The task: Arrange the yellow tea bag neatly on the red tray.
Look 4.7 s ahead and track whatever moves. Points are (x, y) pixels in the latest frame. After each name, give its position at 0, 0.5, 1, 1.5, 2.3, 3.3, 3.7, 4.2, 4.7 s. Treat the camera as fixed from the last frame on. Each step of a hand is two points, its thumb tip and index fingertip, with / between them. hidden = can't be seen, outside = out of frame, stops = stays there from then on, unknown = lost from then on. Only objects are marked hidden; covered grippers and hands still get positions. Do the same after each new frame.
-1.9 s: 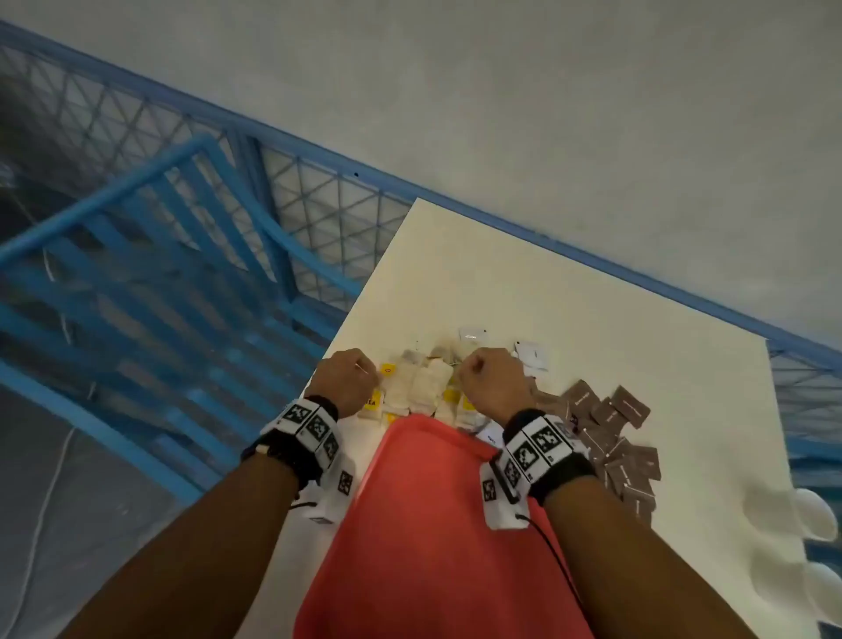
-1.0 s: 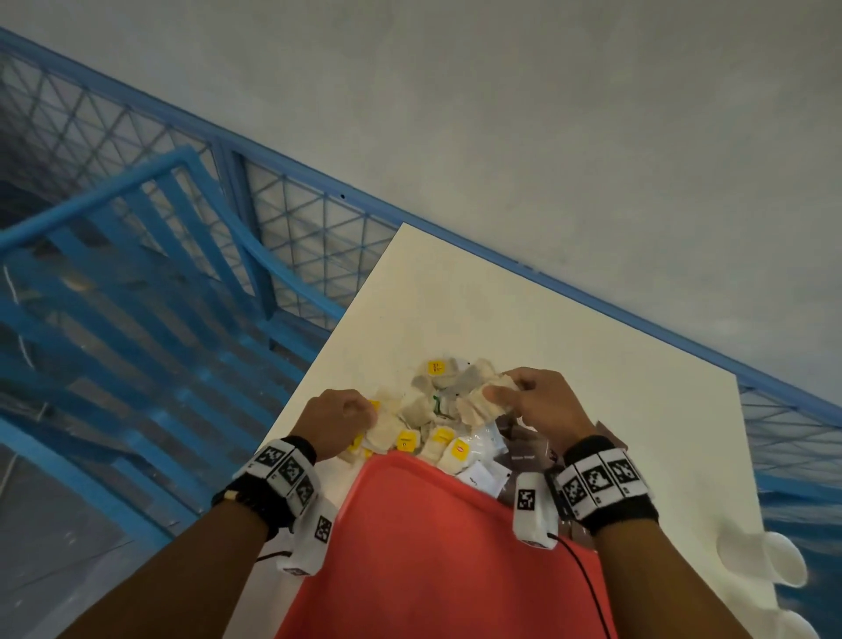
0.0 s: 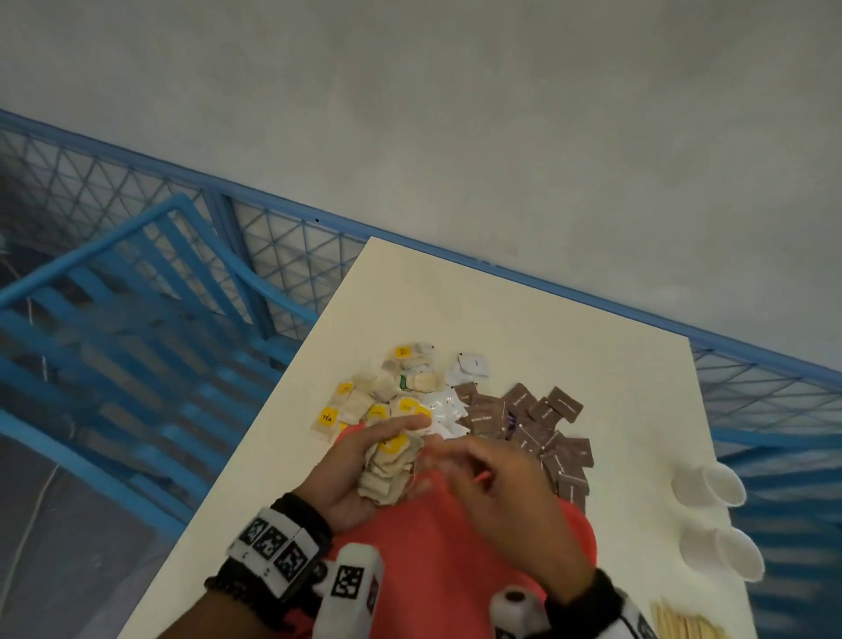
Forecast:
bunch of tea bags: (388, 468) (443, 573) (416, 544) (349, 495) (321, 510) (270, 507) (295, 535) (376, 610) (375, 606)
yellow-tagged tea bag 1: hidden (456, 528) (507, 482) (420, 484) (389, 488) (357, 451) stops
left hand: (408, 418)/(435, 424) (455, 473)/(501, 498) (453, 470)/(447, 511) (410, 492)/(401, 496) (376, 512)/(371, 511) (303, 499)/(285, 530) (303, 461)/(352, 488) (408, 542)/(427, 568) (400, 518)/(427, 554)
right hand: (444, 466)/(422, 461) (464, 543)/(482, 540) (513, 490)/(513, 478) (416, 506)/(421, 485) (389, 492)/(394, 509) (354, 448)/(369, 461) (362, 516)/(374, 524) outside/(379, 611) (438, 570)/(437, 568)

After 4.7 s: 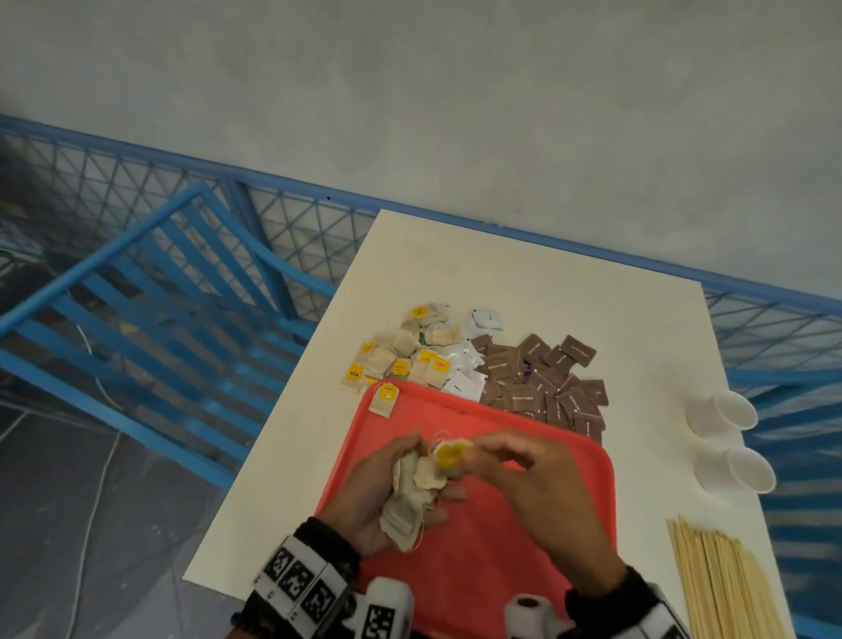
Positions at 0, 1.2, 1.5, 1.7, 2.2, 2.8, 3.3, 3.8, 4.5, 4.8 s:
bunch of tea bags: (409, 498) (347, 399) (330, 411) (309, 420) (275, 427) (349, 450) (398, 460) (387, 424) hidden hidden
yellow-tagged tea bag 2: (449, 457) (408, 397) (386, 421) (412, 413) (404, 401) stops
plain tea bag 1: hidden hidden hidden hidden hidden (366, 428) (456, 418) (439, 402) (425, 406) (424, 408)
left hand: (426, 432)/(451, 459) (398, 392)/(398, 377) (374, 409)/(372, 413) (346, 407)/(347, 414) (305, 405)/(314, 421) (329, 366)/(394, 423) (395, 377)/(437, 420) (430, 407)/(425, 424) (329, 431)/(331, 448) (314, 413)/(324, 435)
right hand: (461, 460)/(460, 458) (407, 404)/(406, 403) (385, 426)/(381, 425) (411, 418)/(416, 427) (402, 402)/(416, 409) (375, 429)/(358, 402) (464, 420)/(466, 418) (446, 428)/(442, 422) (424, 415)/(433, 429) (423, 411)/(436, 417)

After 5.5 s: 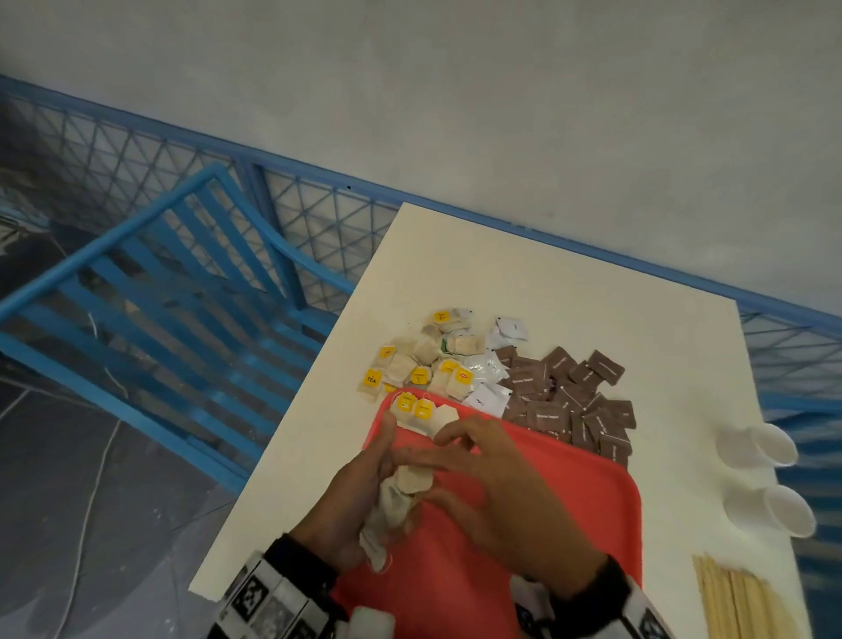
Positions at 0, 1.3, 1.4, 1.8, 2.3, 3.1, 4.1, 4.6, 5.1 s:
bunch of tea bags: (393, 507) (308, 489) (288, 488) (263, 470) (278, 484) (418, 539) hidden hidden (291, 504)
yellow-tagged tea bag 3: (414, 480) (403, 453) (391, 438) (388, 433) stops
yellow-tagged tea bag 4: hidden hidden hidden hidden hidden (462, 456) (422, 482) (410, 436) (413, 437)
left hand: (393, 412)/(446, 471) (347, 474)/(351, 475) (326, 471)/(332, 475) (304, 451)/(308, 460) (278, 426)/(319, 449) (464, 480)/(462, 499) (409, 507)/(409, 492) (320, 483)/(321, 484) (295, 436)/(325, 462)
right hand: (425, 491)/(406, 459) (406, 456)/(408, 471) (395, 442)/(396, 458) (393, 440)/(397, 458) (402, 435)/(409, 448) (478, 457)/(480, 459) (429, 484)/(425, 483) (419, 443)/(416, 456) (413, 445)/(426, 450)

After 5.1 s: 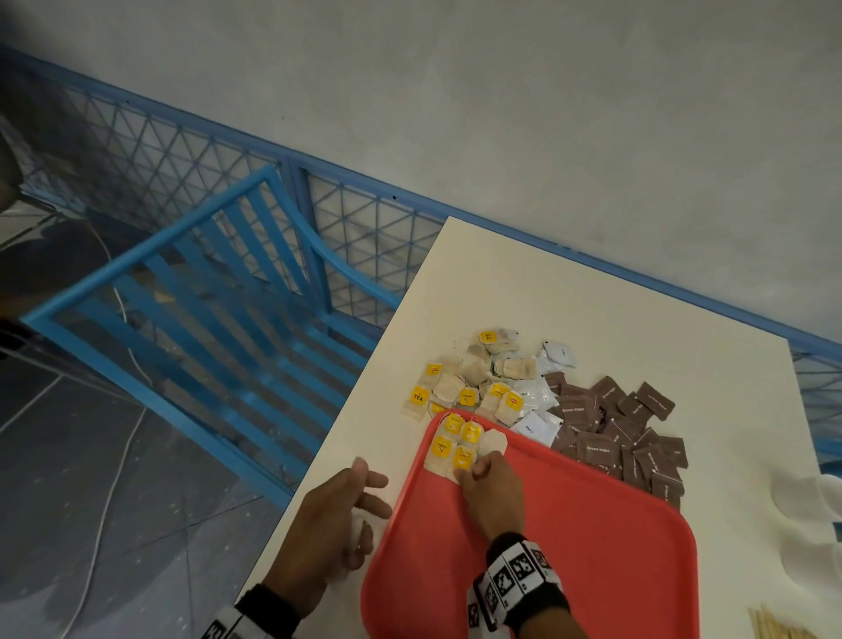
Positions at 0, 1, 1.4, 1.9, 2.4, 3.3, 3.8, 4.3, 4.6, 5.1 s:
bunch of tea bags: (355, 530) (525, 638) outside hidden hidden hidden hidden (396, 549) (460, 566) hidden
plain tea bag 2: hidden (556, 557) (593, 542) (561, 532) (557, 535) (506, 527) (484, 472) stops
left hand: (361, 458)/(387, 486) (577, 557)/(561, 573) (573, 545)/(546, 531) (567, 523)/(572, 527) (553, 522)/(547, 523) (474, 514)/(477, 530) (390, 485)/(397, 505) (395, 448)/(432, 475) (456, 468)/(496, 496) (525, 499)/(538, 533)
right hand: (461, 469)/(476, 476) (574, 562)/(585, 571) (615, 532)/(615, 542) (612, 516)/(592, 522) (572, 552)/(571, 552) (508, 535)/(511, 557) (484, 476)/(490, 490) (466, 502)/(495, 511) (476, 605)/(472, 587) (610, 572)/(612, 580)

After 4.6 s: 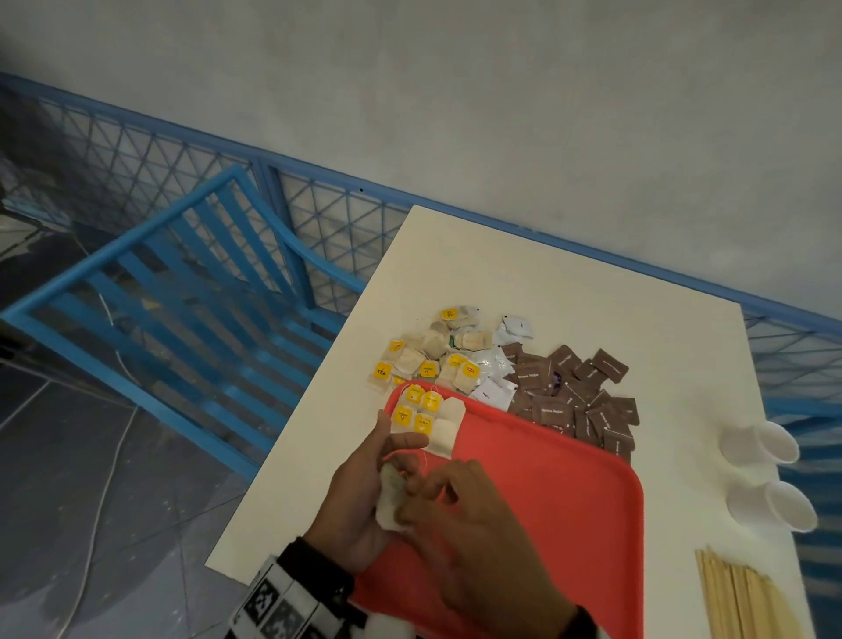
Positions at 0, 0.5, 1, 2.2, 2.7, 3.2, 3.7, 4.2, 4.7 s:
plain tea bag 3: hidden (475, 462) (427, 453) (404, 449) (400, 485) (394, 496) (389, 506) (382, 517) (382, 517)
plain tea bag 4: hidden hidden hidden hidden (324, 482) (432, 519) (480, 485) (464, 412) (464, 373)
left hand: (388, 412)/(429, 439) (436, 426)/(455, 460) (430, 457)/(425, 463) (292, 436)/(312, 457) (306, 396)/(374, 435) (404, 433)/(462, 466) (475, 524)/(475, 503) (462, 413)/(455, 417) (465, 393)/(455, 400)
right hand: (404, 528)/(399, 513) (505, 479)/(507, 486) (436, 495)/(442, 493) (389, 445)/(405, 453) (359, 524)/(395, 507) (438, 523)/(434, 519) (491, 475)/(491, 486) (474, 404)/(473, 411) (473, 378)/(471, 379)

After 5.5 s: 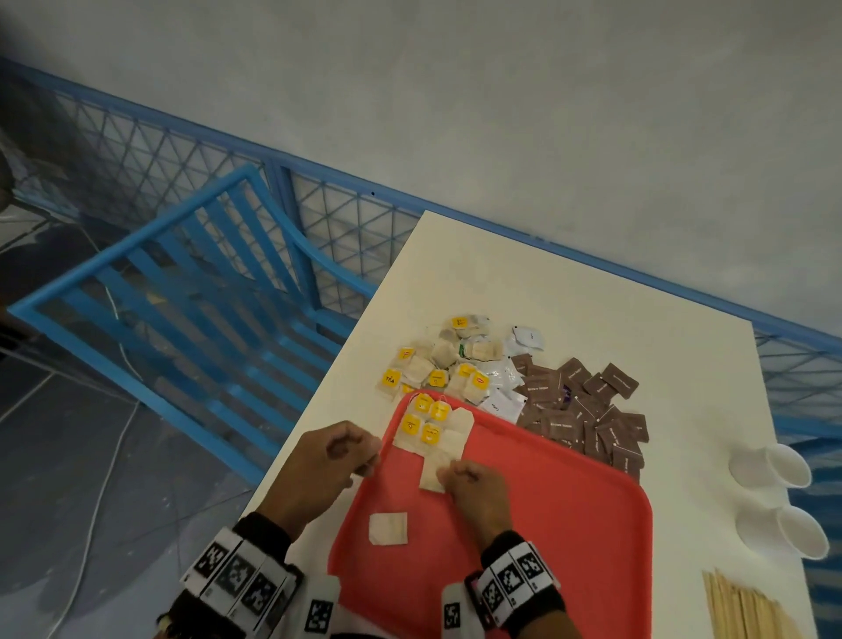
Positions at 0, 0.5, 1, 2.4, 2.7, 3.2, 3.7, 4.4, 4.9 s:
plain tea bag 3: (388, 528) (388, 528) (388, 528) (436, 525) (430, 510) (422, 465) stops
plain tea bag 4: (435, 472) (432, 467) (401, 449) (402, 449) (402, 449) (402, 449) (402, 449) (402, 449) hidden
left hand: (375, 440)/(378, 453) (352, 475)/(352, 488) (341, 470)/(342, 482) (438, 521)/(442, 520) (443, 503)/(449, 503) (361, 493)/(361, 503) (344, 482)/(339, 499) (398, 364)/(387, 375) (424, 359)/(411, 362)
right hand: (437, 475)/(442, 486) (437, 465)/(437, 475) (404, 450)/(414, 457) (459, 533)/(446, 501) (430, 525)/(433, 526) (419, 472)/(438, 486) (421, 459)/(439, 467) (462, 387)/(470, 375) (487, 369)/(489, 367)

